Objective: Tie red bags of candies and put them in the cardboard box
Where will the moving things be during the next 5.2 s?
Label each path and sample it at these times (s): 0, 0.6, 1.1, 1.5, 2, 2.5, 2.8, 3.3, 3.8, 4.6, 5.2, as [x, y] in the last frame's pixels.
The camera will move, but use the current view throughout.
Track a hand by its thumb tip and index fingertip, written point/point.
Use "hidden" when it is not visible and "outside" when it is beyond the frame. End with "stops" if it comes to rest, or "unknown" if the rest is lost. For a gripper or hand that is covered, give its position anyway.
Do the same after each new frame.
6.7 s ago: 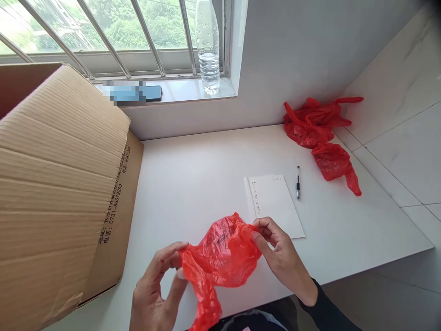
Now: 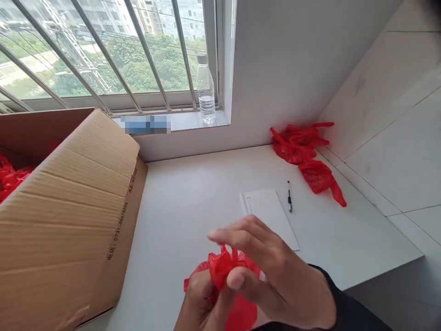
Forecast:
red plastic bag of candies: [231, 287] [236, 291] [228, 281] [229, 284] [214, 267] [180, 258] stops
white notebook: [270, 215] [270, 215] [270, 215] [270, 215] [270, 215] [267, 220] [261, 226] [264, 224] [263, 233] [263, 242] [271, 228]
left hand: [234, 270]/[234, 305] [231, 255]/[232, 287] [226, 270]/[224, 270] [211, 263]/[224, 242] [168, 273]/[177, 263] [230, 279]/[221, 253] [243, 243]/[247, 236] [240, 235]/[256, 231] [246, 236]/[258, 234] [248, 236]/[266, 238] [274, 289]/[272, 249]
right hand: [223, 289]/[209, 241] [229, 245]/[228, 246] [227, 248]/[215, 240] [219, 249]/[219, 260] [258, 229]/[256, 228] [279, 226]/[289, 216] [278, 221]/[275, 222] [290, 220]/[285, 215] [289, 222]/[285, 218] [287, 231]/[283, 225] [293, 224]/[288, 215]

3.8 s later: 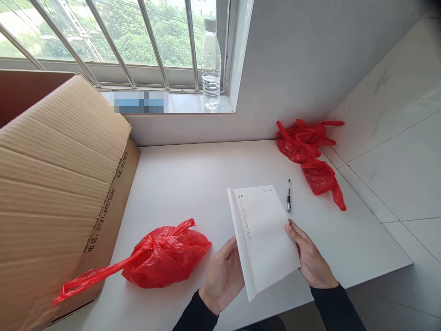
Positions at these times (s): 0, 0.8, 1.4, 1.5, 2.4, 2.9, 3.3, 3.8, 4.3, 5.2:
white notebook: [263, 237] [261, 247] [275, 235] [270, 225] [270, 215] [271, 215] [271, 215] [270, 215] [269, 215] [266, 215]
left hand: [241, 236]/[255, 235] [244, 236]/[263, 240] [273, 303]/[271, 255] [279, 300]/[294, 267] [262, 285]/[285, 267] [262, 282]/[285, 263] [262, 283]/[283, 264] [263, 285]/[284, 270] [265, 289]/[286, 275] [265, 293]/[287, 276]

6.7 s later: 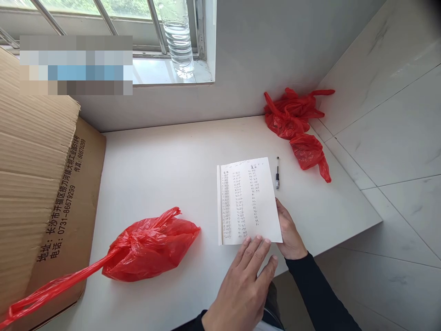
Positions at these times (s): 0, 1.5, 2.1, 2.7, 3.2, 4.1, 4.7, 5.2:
red plastic bag of candies: [150, 248] [150, 248] [150, 248] [150, 248] [150, 248] [150, 248] [143, 255] [145, 259]
left hand: [259, 275]/[278, 260] [266, 290]/[279, 252] outside/[223, 330] [240, 254]/[241, 226] [232, 227]/[222, 209] [210, 275]/[208, 313] [102, 278]/[81, 260] unknown
right hand: [268, 203]/[262, 197] [266, 204]/[260, 199] [267, 203]/[262, 198] [276, 201]/[272, 197] [277, 203]/[271, 196] [273, 203]/[272, 194] [170, 226]/[162, 208] [180, 230]/[168, 232]

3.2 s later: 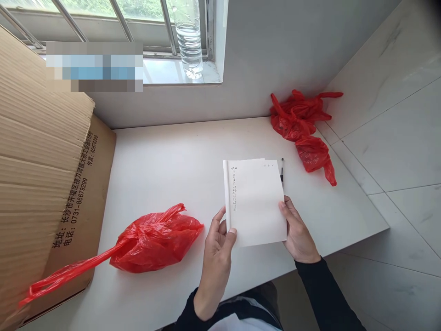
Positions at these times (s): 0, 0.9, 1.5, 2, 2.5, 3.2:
red plastic bag of candies: [156, 242] [156, 242] [149, 246] [152, 250] [177, 254] [170, 259]
left hand: [235, 224]/[225, 206] [213, 269]/[210, 305] [112, 265]/[92, 248] unknown
right hand: [280, 202]/[274, 196] [276, 203]/[276, 195] [175, 220]/[168, 203] [185, 225]/[174, 226] [211, 227]/[203, 225] [199, 265]/[192, 258]

